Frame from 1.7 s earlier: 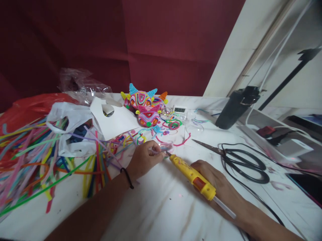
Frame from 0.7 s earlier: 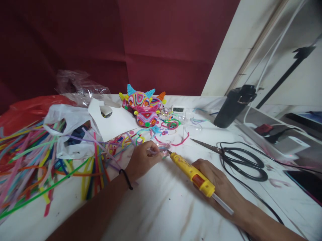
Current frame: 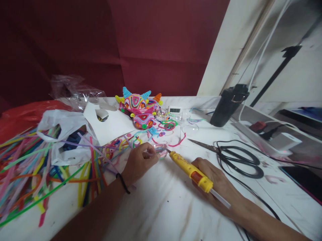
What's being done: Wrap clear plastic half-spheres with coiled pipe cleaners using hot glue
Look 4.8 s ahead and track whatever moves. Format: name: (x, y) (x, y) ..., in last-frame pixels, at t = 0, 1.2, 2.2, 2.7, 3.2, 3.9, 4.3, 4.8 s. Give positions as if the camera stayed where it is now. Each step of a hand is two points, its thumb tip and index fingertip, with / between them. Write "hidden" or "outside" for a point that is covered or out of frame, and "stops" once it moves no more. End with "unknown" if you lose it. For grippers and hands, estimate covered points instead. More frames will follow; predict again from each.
yellow hot glue gun: (191, 172) (188, 178) (192, 172) (191, 172) (192, 173) (195, 168) (195, 166) (193, 163)
right hand: (194, 176)/(192, 178) (191, 181)/(190, 183) (199, 181)/(197, 182) (198, 181)/(197, 185) (197, 182)/(197, 184) (200, 174)/(201, 180) (200, 173)/(202, 178) (196, 173)/(193, 168)

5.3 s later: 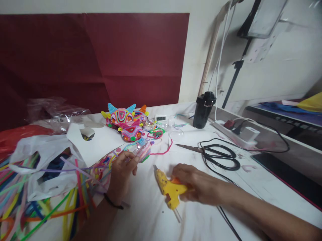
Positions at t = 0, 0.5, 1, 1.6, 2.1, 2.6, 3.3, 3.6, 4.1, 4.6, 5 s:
clear plastic half-sphere with colorful pipe cleaner stripes: (143, 152) (137, 150) (142, 154) (144, 160) stops
hot pink pipe cleaner: (167, 151) (164, 153) (152, 156) (162, 175) (162, 176) hidden hidden hidden (160, 174) (161, 173) (162, 170)
left hand: (139, 157)/(134, 161) (135, 154)/(131, 159) (139, 158)/(135, 163) (143, 161)/(138, 165) (143, 162)/(139, 165) (143, 163)/(140, 165) (142, 164)/(138, 166) (140, 164)/(137, 166) stops
right hand: (181, 191)/(172, 177) (169, 141)/(172, 145) (159, 144)/(157, 147) (149, 154)/(146, 158) (149, 155)/(145, 160) (148, 156)/(145, 160) (149, 157)/(142, 163) (148, 158)/(144, 160) (154, 155)/(152, 159) (153, 159)/(152, 160) (147, 157)/(153, 157)

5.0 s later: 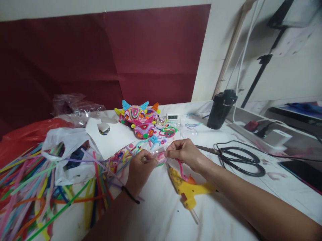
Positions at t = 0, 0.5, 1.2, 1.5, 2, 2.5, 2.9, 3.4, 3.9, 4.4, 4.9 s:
hot pink pipe cleaner: (181, 167) (183, 164) (186, 163) (187, 163) (188, 163) (188, 163) (189, 162) (190, 161) (191, 161) (188, 161) (184, 162)
left hand: (156, 159)/(151, 162) (155, 157)/(150, 161) (156, 157)/(150, 161) (156, 157)/(150, 161) (156, 158)/(150, 161) (155, 157)/(150, 161) (155, 158)/(150, 162) (152, 158)/(149, 161) (149, 157)/(147, 161) (149, 158)/(146, 162) (150, 161)/(148, 163)
right hand: (164, 154)/(169, 154) (165, 153)/(172, 152) (168, 153)/(172, 153) (172, 153)/(171, 152) (173, 152)/(172, 151) (172, 153)/(173, 151) (172, 153)/(175, 152) (173, 154)/(176, 151) (173, 153)/(176, 150) (172, 155)/(171, 146) (172, 158)/(171, 155)

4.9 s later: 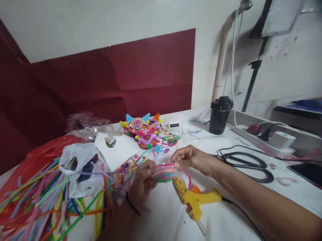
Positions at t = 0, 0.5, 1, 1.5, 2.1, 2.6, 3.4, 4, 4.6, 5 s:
clear plastic half-sphere with colorful pipe cleaner stripes: (164, 171) (167, 170) stops
hot pink pipe cleaner: (184, 170) (180, 166) (179, 167) (179, 167) (178, 166) stops
left hand: (154, 171)/(152, 173) (157, 170)/(154, 173) (157, 171)/(156, 173) (158, 172)/(157, 174) (159, 171)/(157, 175) (159, 173)/(158, 175) (159, 172)/(157, 173) (158, 170)/(156, 173) stops
right hand: (172, 166)/(173, 164) (174, 165)/(177, 166) (175, 165)/(178, 166) (175, 164)/(178, 166) (176, 165)/(179, 167) stops

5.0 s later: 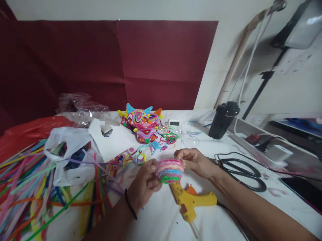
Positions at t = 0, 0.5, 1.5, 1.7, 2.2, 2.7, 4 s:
clear plastic half-sphere with colorful pipe cleaner stripes: (170, 169) (168, 168) (168, 166) (168, 166) (166, 165) (165, 163) (163, 163)
hot pink pipe cleaner: (180, 163) (186, 169) (184, 168) (184, 167) (183, 169) (182, 169) (170, 160)
right hand: (181, 165)/(180, 165) (184, 166)/(177, 159) (180, 162)/(179, 158) (179, 161)/(175, 159) (177, 160)/(174, 157) (175, 157)/(171, 156) (175, 161)/(168, 160)

